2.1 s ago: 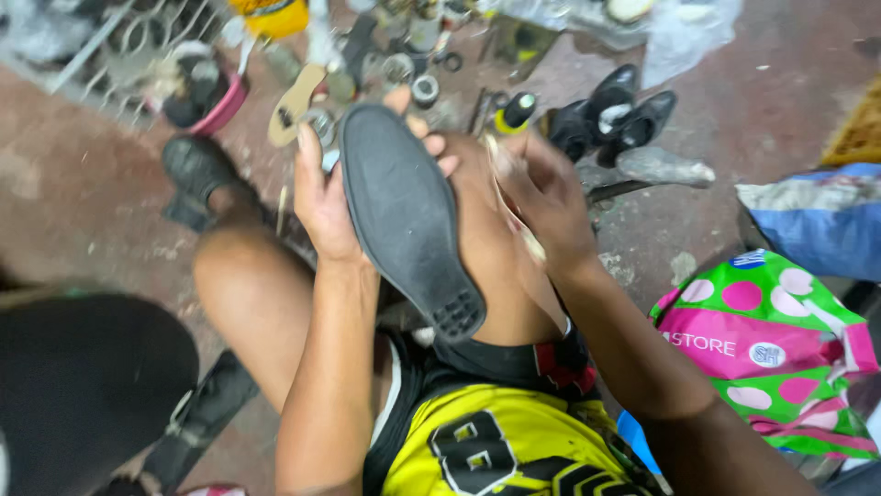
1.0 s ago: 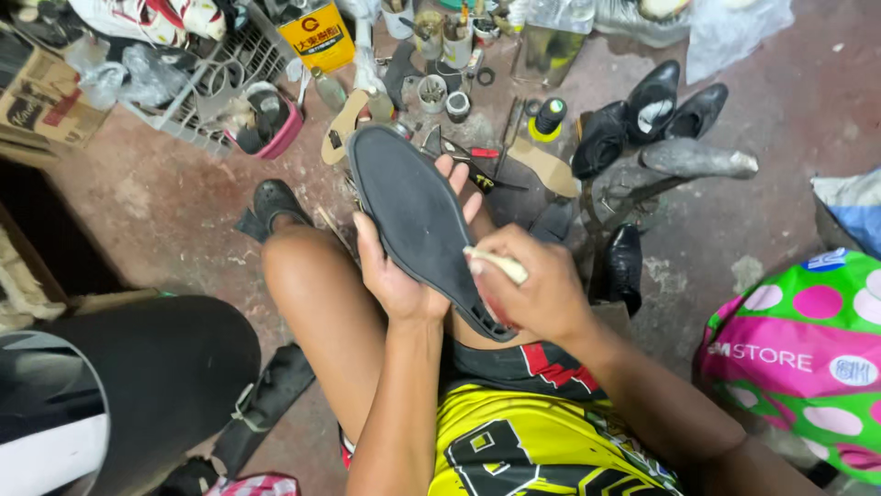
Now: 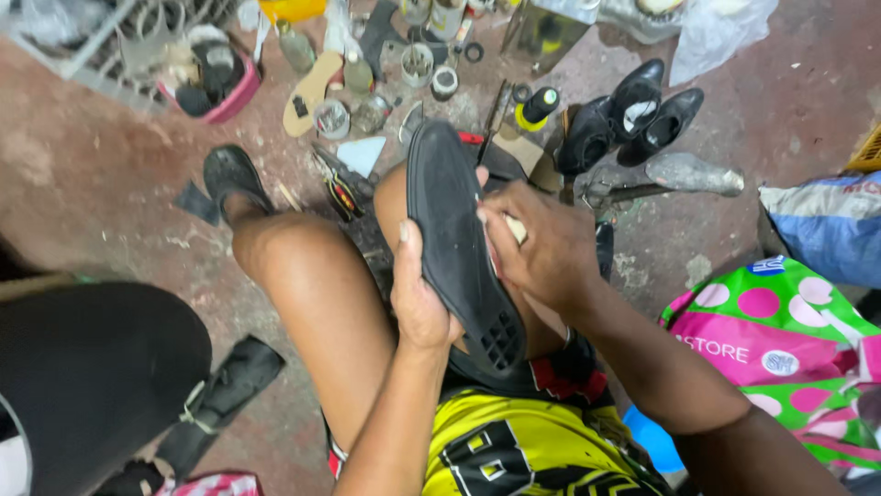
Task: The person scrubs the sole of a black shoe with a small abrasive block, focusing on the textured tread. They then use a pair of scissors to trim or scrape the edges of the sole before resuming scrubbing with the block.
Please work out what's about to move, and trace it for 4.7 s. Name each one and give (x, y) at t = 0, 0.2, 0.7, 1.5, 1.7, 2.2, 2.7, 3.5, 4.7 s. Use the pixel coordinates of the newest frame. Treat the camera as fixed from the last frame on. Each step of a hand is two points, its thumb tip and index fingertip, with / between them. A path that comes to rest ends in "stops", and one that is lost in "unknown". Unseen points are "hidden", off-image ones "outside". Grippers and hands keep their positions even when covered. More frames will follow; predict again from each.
black rubber shoe sole: (458, 248) (461, 244) (434, 252) (455, 256) (445, 258) (452, 260) (453, 262) (452, 260) (441, 267)
folded red sandpaper: (498, 238) (483, 160) (475, 252) (480, 173) (490, 204) (458, 199) (460, 194) (475, 223) (487, 258)
left hand: (402, 230)/(454, 184) (401, 219)/(452, 178) (363, 236)/(430, 177) (384, 228)/(441, 185) (368, 221)/(427, 182) (385, 230)/(434, 198) (394, 233)/(435, 193) (386, 222)/(443, 192) (382, 237)/(423, 175)
right hand: (478, 211)/(482, 205) (471, 137)/(483, 130) (464, 226)/(456, 211) (469, 136)/(463, 124) (464, 170)/(469, 154) (442, 171)/(440, 161) (440, 168)/(436, 164) (459, 194)/(455, 182) (473, 233)/(474, 230)

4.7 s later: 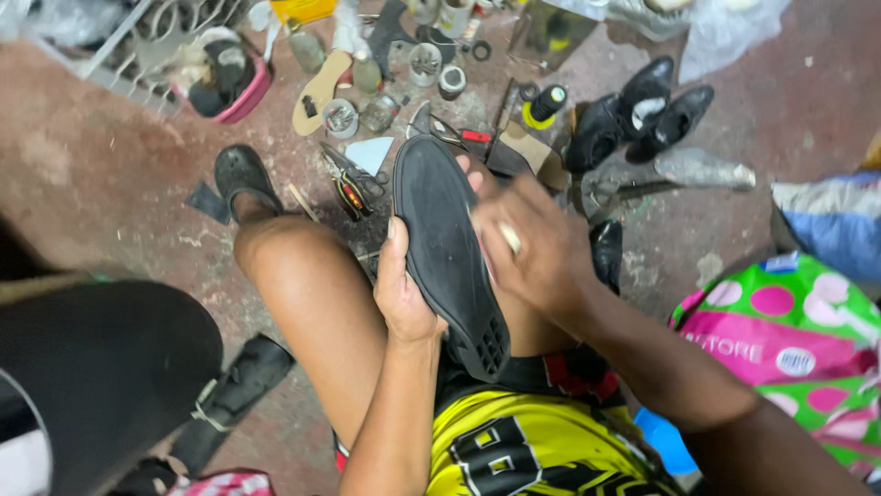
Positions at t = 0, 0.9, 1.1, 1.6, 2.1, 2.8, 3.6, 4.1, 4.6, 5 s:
black rubber shoe sole: (449, 254) (433, 258) (446, 250) (452, 250) (452, 257) (389, 234) (432, 175) (441, 173) (432, 180) (416, 194)
folded red sandpaper: (494, 247) (471, 250) (482, 223) (482, 211) (477, 198) (491, 300) (491, 254) (492, 235) (472, 165) (467, 210)
left hand: (393, 221)/(434, 163) (377, 223)/(430, 163) (391, 218)/(448, 164) (396, 213)/(446, 164) (402, 205)/(455, 175) (297, 197)/(339, 123) (359, 169)/(470, 123) (388, 180)/(463, 148) (363, 175)/(442, 138) (341, 189)/(418, 133)
right hand: (481, 221)/(482, 219) (466, 227)/(460, 212) (481, 217)/(473, 201) (476, 194)/(473, 181) (469, 180)/(466, 165) (472, 280)/(473, 279) (479, 227)/(489, 214) (483, 202)/(482, 188) (466, 132)/(476, 129) (458, 184)/(454, 172)

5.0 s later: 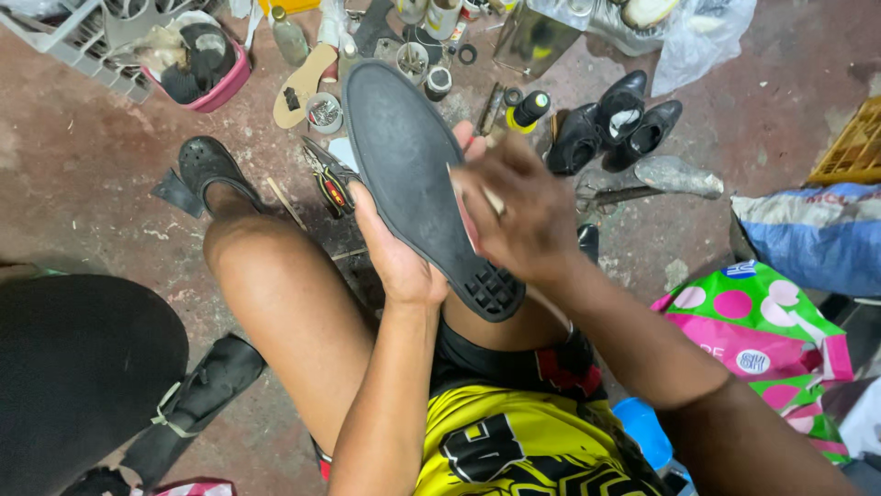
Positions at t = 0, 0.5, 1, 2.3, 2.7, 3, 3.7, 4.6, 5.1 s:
black rubber shoe sole: (423, 193) (417, 213) (423, 222) (421, 225) (431, 228) (420, 249) (430, 265) stops
folded red sandpaper: (471, 211) (474, 258) (473, 199) (447, 197) (457, 156) (469, 206) (471, 215) (467, 190) (463, 184)
left hand: (346, 186)/(430, 133) (343, 203)/(416, 143) (348, 199)/(402, 153) (347, 206)/(417, 179) (356, 211)/(426, 179) (350, 211)/(412, 174) (379, 204)/(415, 149) (383, 213)/(409, 159) (390, 209)/(420, 158)
right hand: (463, 186)/(459, 173) (461, 232)/(454, 219) (453, 165)/(453, 150) (439, 185)/(437, 168) (438, 140)/(445, 127) (452, 194)/(452, 180) (452, 187)/(460, 171) (446, 174)/(454, 161) (441, 179)/(451, 163)

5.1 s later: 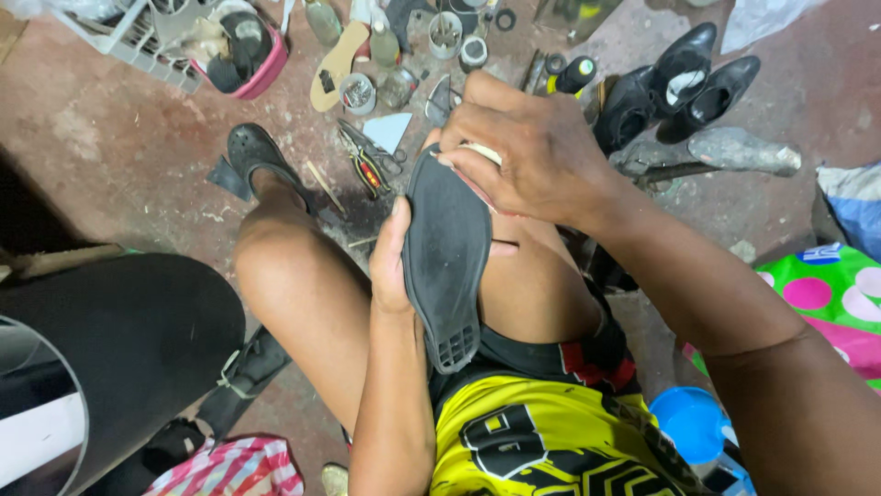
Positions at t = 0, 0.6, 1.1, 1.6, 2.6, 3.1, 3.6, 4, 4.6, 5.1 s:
black rubber shoe sole: (447, 255) (448, 252) (448, 251) (446, 251) (409, 190) (420, 188) (423, 201) (409, 207) (413, 191) (424, 188)
folded red sandpaper: (471, 172) (463, 189) (497, 199) (487, 225) (491, 281) (474, 224) (476, 247) (502, 145) (490, 267) (488, 226)
left hand: (395, 200)/(431, 142) (396, 196)/(454, 176) (379, 198)/(417, 136) (385, 200)/(414, 127) (320, 186)/(417, 103) (340, 187)/(436, 116) (355, 201)/(433, 133) (326, 201)/(427, 134) (331, 190)/(433, 123) (350, 199)/(448, 133)
right hand: (447, 168)/(457, 150) (438, 177)/(440, 164) (466, 187)/(477, 173) (463, 202)/(475, 196) (477, 251)/(486, 249) (465, 201)/(464, 172) (464, 214)/(470, 195) (478, 114)/(492, 103) (473, 250)/(472, 236) (475, 207)/(474, 195)

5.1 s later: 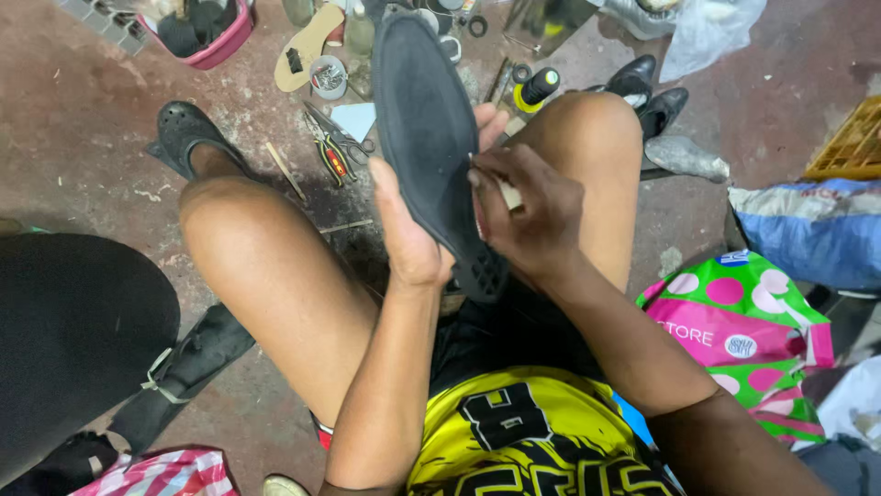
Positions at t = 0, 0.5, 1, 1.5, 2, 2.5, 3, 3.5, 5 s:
black rubber shoe sole: (434, 156) (425, 160) (432, 156) (427, 169) (452, 167) (454, 169) (451, 185) (458, 184) (415, 126)
folded red sandpaper: (489, 198) (483, 255) (492, 226) (533, 208) (493, 162) (496, 179) (544, 150) (504, 159) (508, 252)
left hand: (361, 158)/(458, 106) (350, 153)/(451, 98) (363, 163)/(458, 106) (344, 155)/(451, 102) (390, 160)/(460, 131) (398, 161)/(457, 107) (386, 158)/(459, 108) (405, 153)/(464, 132) (347, 163)/(467, 147)
right hand: (477, 181)/(478, 168) (479, 222)/(475, 209) (479, 206)/(478, 194) (529, 170)/(529, 163) (491, 149)/(490, 136) (495, 154)/(497, 139) (541, 118)/(540, 107) (498, 137)/(500, 123) (504, 219)/(514, 213)

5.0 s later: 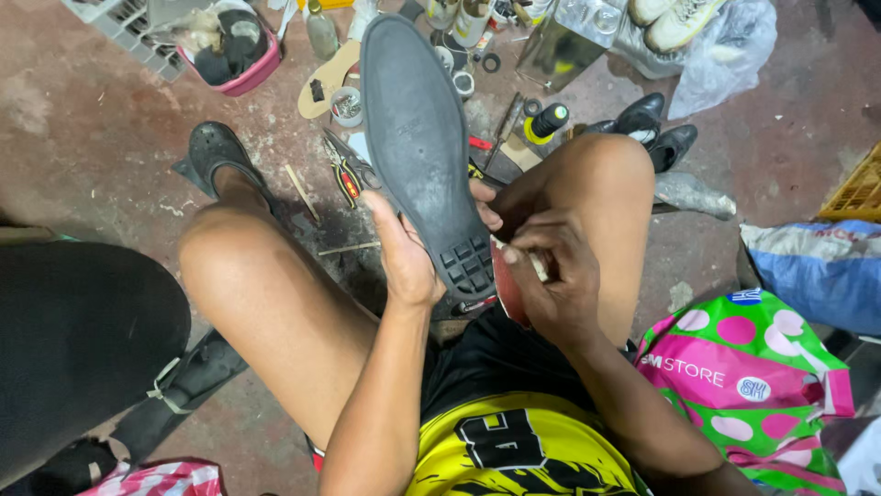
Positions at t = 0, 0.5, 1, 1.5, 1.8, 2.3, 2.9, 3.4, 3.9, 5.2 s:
black rubber shoe sole: (423, 160) (436, 156) (462, 159) (458, 166) (448, 161) (456, 150) (432, 147) (447, 199) (430, 226) (464, 246)
folded red sandpaper: (511, 280) (484, 259) (493, 224) (488, 236) (543, 180) (552, 252) (589, 233) (537, 241) (528, 239) (556, 224)
left hand: (358, 194)/(472, 180) (392, 194)/(471, 184) (423, 181)/(483, 198) (420, 183)/(483, 201) (388, 173)/(473, 171) (394, 174)/(481, 166) (365, 180)/(465, 166) (376, 192)/(475, 174) (366, 208)/(449, 173) (382, 190)/(459, 148)
right hand: (506, 247)/(516, 242) (478, 233)/(475, 221) (492, 211)/(491, 200) (481, 216)/(479, 205) (535, 148)/(530, 146) (554, 228)/(550, 219) (585, 217)/(576, 201) (535, 220)/(527, 211) (524, 220)/(518, 210) (550, 203)/(538, 188)

